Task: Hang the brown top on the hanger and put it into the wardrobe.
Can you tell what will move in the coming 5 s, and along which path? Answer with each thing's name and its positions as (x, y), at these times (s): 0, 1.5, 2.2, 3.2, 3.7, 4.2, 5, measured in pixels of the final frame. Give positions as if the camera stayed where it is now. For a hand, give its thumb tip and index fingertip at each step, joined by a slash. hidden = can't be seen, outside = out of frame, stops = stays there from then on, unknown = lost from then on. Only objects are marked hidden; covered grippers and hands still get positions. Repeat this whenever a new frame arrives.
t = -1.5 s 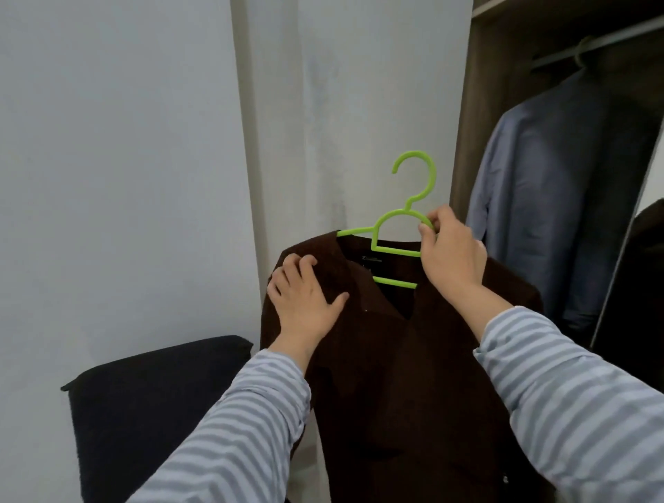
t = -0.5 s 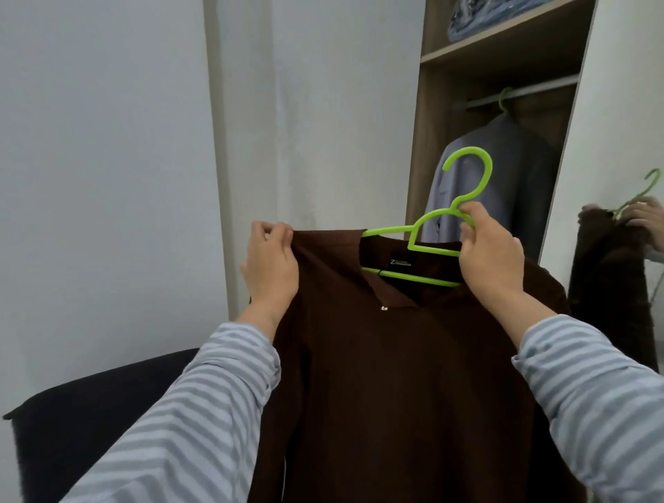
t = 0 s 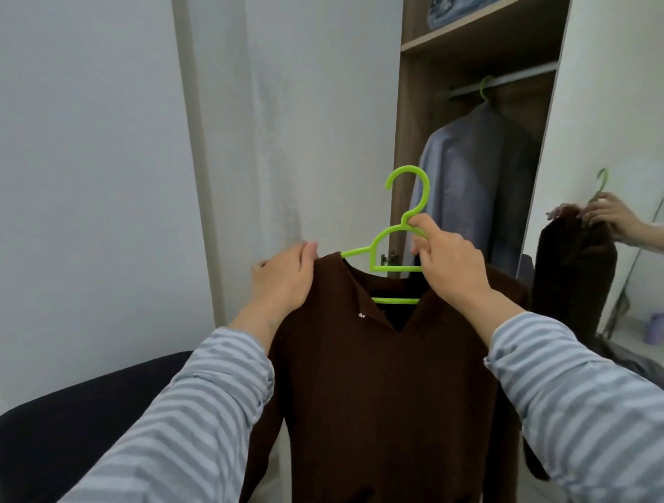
brown top: (384, 389) (433, 276) (472, 271) (524, 232) (529, 194) (519, 195) (477, 220)
green plastic hanger: (402, 229) (435, 189) (533, 195) (644, 118) (649, 53) (623, 67) (570, 79)
left hand: (308, 243)/(312, 262) (396, 195)/(392, 202) (454, 185)/(453, 185) (477, 134)/(476, 128) unknown
right hand: (419, 237)/(406, 219) (469, 180)/(477, 188) (488, 186)/(499, 197) (532, 141)/(545, 141) (525, 102)/(536, 100) (517, 108)/(531, 107) (466, 134)/(471, 121)

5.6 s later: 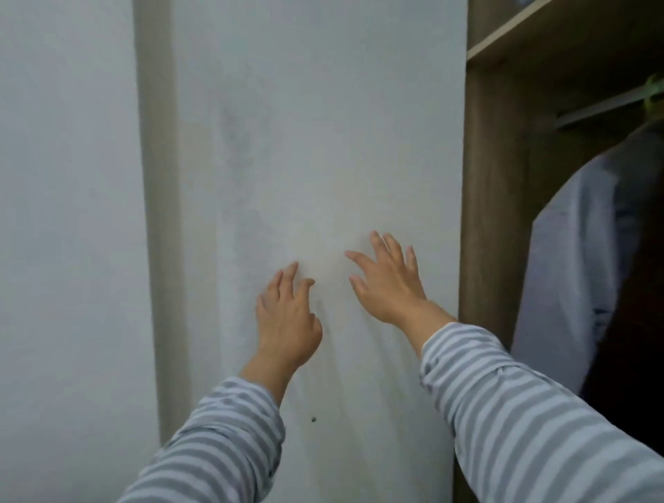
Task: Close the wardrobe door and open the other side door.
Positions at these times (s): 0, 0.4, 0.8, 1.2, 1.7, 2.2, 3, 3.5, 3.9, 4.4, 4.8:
white wardrobe door, left-hinged: (342, 280) (344, 266) (341, 270) (356, 291) (511, 488) outside outside outside stops
left hand: (311, 312)/(310, 275) (241, 329)/(208, 294) (240, 338)/(226, 317) (249, 384)/(229, 352) outside/(424, 448) outside outside outside unknown
right hand: (353, 272)/(348, 247) (230, 280)/(216, 246) (211, 290)/(212, 279) (212, 316)/(211, 298) (437, 374)/(437, 327) outside outside unknown

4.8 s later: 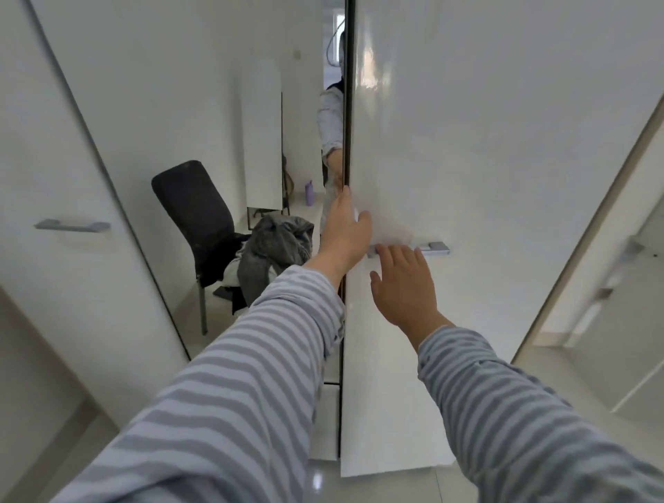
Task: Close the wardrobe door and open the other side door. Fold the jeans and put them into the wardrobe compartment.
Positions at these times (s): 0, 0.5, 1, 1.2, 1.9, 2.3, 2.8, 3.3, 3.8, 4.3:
white wardrobe door, right-hinged: (477, 218) (505, 261) outside outside outside outside outside hidden hidden hidden
left hand: (365, 212)/(354, 189) (400, 293)/(413, 249) (571, 356)/(528, 313) outside/(660, 331) outside outside (239, 348)/(220, 292) outside unknown
right hand: (376, 277)/(382, 254) (448, 263)/(452, 221) (569, 246)/(550, 198) outside outside outside (357, 326)/(340, 287) (50, 421)/(15, 399) unknown

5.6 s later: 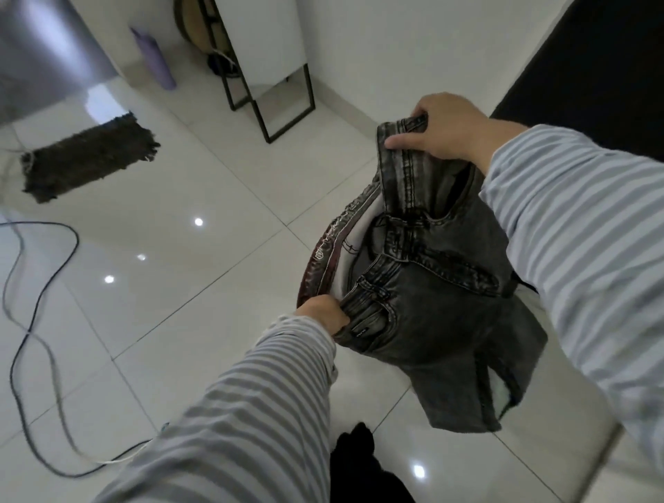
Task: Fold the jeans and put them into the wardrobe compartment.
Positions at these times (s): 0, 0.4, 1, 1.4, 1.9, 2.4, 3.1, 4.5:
dark grey jeans: (436, 296) (566, 247) hidden hidden hidden hidden hidden hidden
left hand: (347, 316)/(333, 316) (389, 135)/(380, 131) unknown
right hand: (381, 142)/(413, 133) outside unknown

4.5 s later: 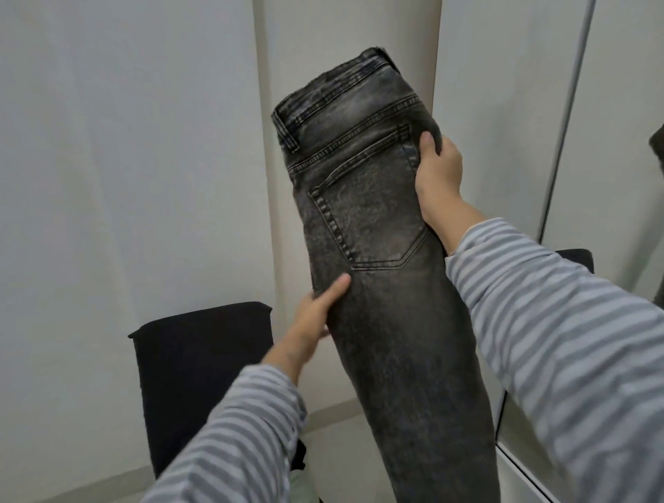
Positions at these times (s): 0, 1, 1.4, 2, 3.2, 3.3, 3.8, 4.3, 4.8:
dark grey jeans: (394, 280) (349, 338) (339, 318) (337, 340) (257, 410) (253, 422) (240, 478) outside outside
left hand: (351, 275)/(348, 283) (311, 219)/(314, 226) (289, 221)/(278, 213) (280, 278)/(299, 288) (222, 304)/(215, 318) (215, 303)/(210, 326) (218, 337)/(146, 321) (201, 382)/(169, 385) (188, 407)/(159, 411)
right hand: (428, 131)/(418, 135) (408, 289)/(380, 320) (375, 279)/(372, 279) (347, 232)/(366, 230) (284, 277)/(287, 291) (288, 280)/(293, 291) (273, 330)/(296, 334) (280, 357)/(290, 347) (254, 385)/(265, 379)

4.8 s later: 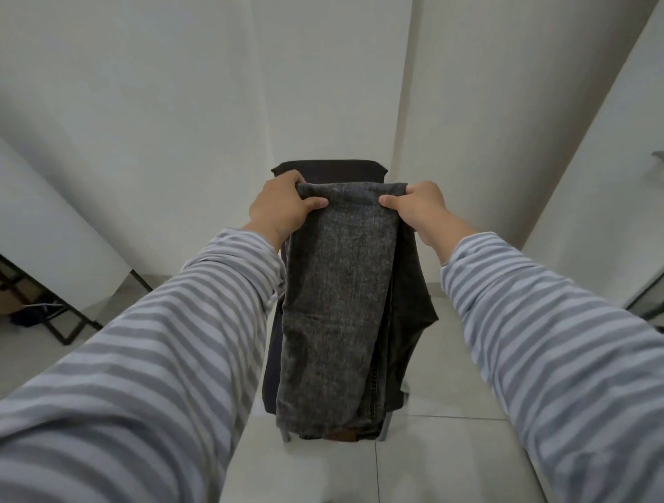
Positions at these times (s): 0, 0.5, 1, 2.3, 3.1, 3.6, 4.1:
dark grey jeans: (342, 301) (331, 272) (332, 305) (341, 327) (353, 313) (459, 286) outside
left hand: (327, 198)/(307, 196) (315, 213)/(307, 211) (314, 287)/(309, 277) (319, 332)/(306, 341) (337, 311)/(333, 316) (435, 276)/(430, 284) outside
right hand: (377, 198)/(385, 199) (361, 215)/(359, 213) (364, 291)/(359, 288) (357, 335)/(368, 358) (382, 315)/(383, 328) (506, 305)/(496, 322) outside

